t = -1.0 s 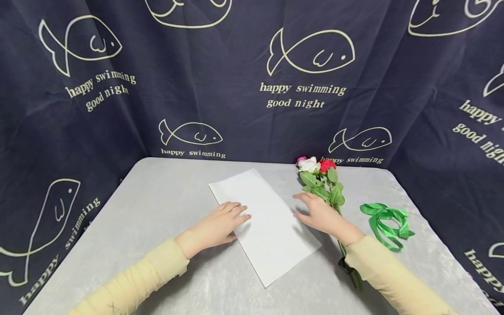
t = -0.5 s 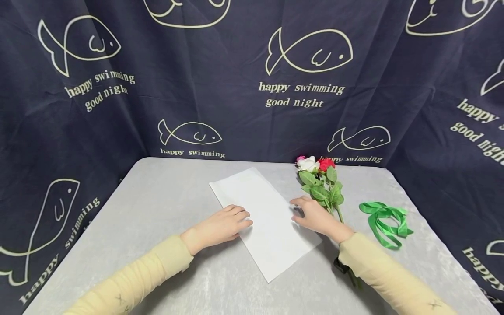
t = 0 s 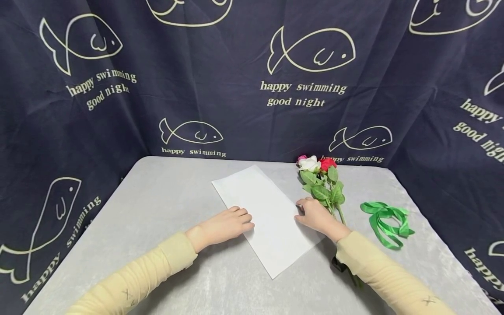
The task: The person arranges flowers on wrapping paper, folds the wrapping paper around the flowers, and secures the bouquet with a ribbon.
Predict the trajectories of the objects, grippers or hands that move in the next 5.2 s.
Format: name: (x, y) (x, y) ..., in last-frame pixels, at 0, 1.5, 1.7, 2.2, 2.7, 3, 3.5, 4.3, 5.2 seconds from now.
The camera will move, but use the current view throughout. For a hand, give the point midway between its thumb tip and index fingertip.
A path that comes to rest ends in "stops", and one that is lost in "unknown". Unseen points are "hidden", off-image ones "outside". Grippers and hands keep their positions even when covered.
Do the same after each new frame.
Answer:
left hand: (250, 230) (249, 232) (250, 232) (251, 232) (252, 231) (253, 228) (264, 201) (274, 176) (268, 190)
right hand: (301, 211) (308, 215) (311, 217) (314, 212) (314, 207) (314, 205) (311, 197) (296, 193) (292, 197)

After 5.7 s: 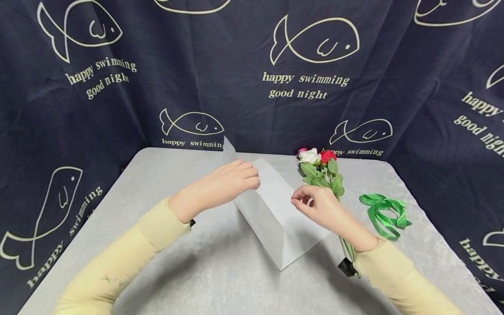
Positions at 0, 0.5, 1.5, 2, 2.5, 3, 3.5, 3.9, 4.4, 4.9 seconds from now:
white wrapping paper sheet: (268, 209) (264, 212) (251, 217) (245, 223) (246, 223) (249, 223) (253, 221) (255, 220) stops
left hand: (254, 186) (231, 198) (200, 233) (204, 233) (235, 219) (247, 214) (247, 221) (247, 227) (251, 227) (252, 229)
right hand: (299, 202) (295, 220) (298, 237) (299, 237) (302, 235) (306, 230) (310, 228) (311, 226) (294, 234) (298, 236)

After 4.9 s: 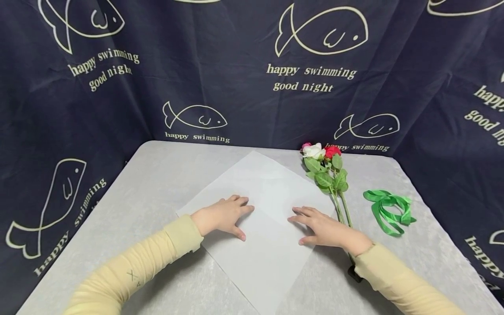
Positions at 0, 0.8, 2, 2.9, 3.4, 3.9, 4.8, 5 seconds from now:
left hand: (254, 224) (258, 224) (235, 220) (213, 226) stops
right hand: (300, 232) (307, 232) (320, 215) (344, 206) (347, 210) (345, 211) stops

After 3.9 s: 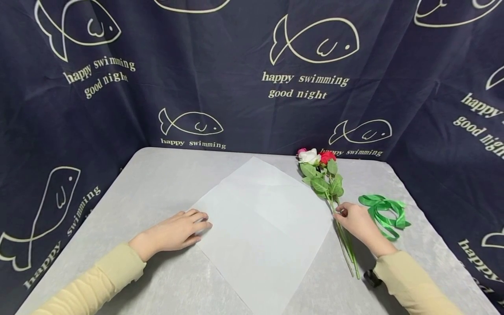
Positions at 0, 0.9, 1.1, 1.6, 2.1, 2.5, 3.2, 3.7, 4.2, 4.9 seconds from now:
white rose with stem: (324, 192) (324, 192) (324, 192) (324, 190) (322, 185) (317, 177) (299, 168) (280, 167) (268, 177) (257, 190)
right hand: (341, 215) (339, 216) (338, 216) (337, 212) (334, 205) (330, 197) (310, 189) (289, 188) (275, 196) (263, 206)

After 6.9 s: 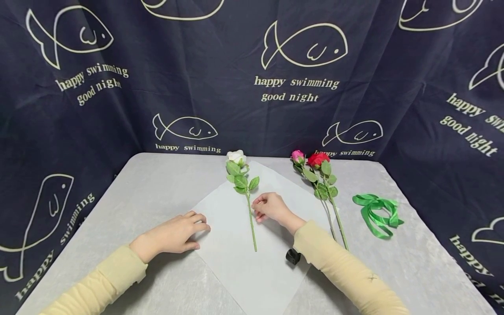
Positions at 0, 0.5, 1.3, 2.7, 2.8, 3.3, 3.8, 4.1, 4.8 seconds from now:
right hand: (257, 208) (264, 206) (291, 197) (334, 203) (334, 204) (332, 207) (329, 208) (330, 206) (326, 198)

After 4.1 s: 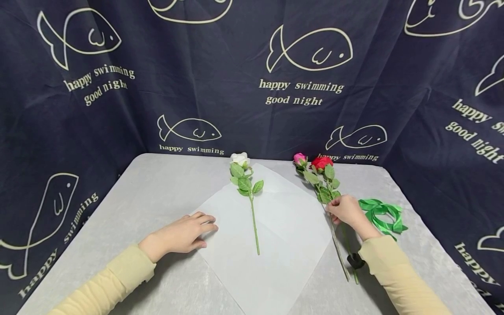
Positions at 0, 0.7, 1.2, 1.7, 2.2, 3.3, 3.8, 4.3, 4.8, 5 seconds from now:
pink rose with long stem: (323, 199) (321, 194) (315, 187) (307, 181) (295, 181) (265, 200) stops
right hand: (333, 210) (329, 202) (324, 195) (314, 191) (300, 189) (270, 210) (265, 213) (275, 209) (303, 199) (317, 197)

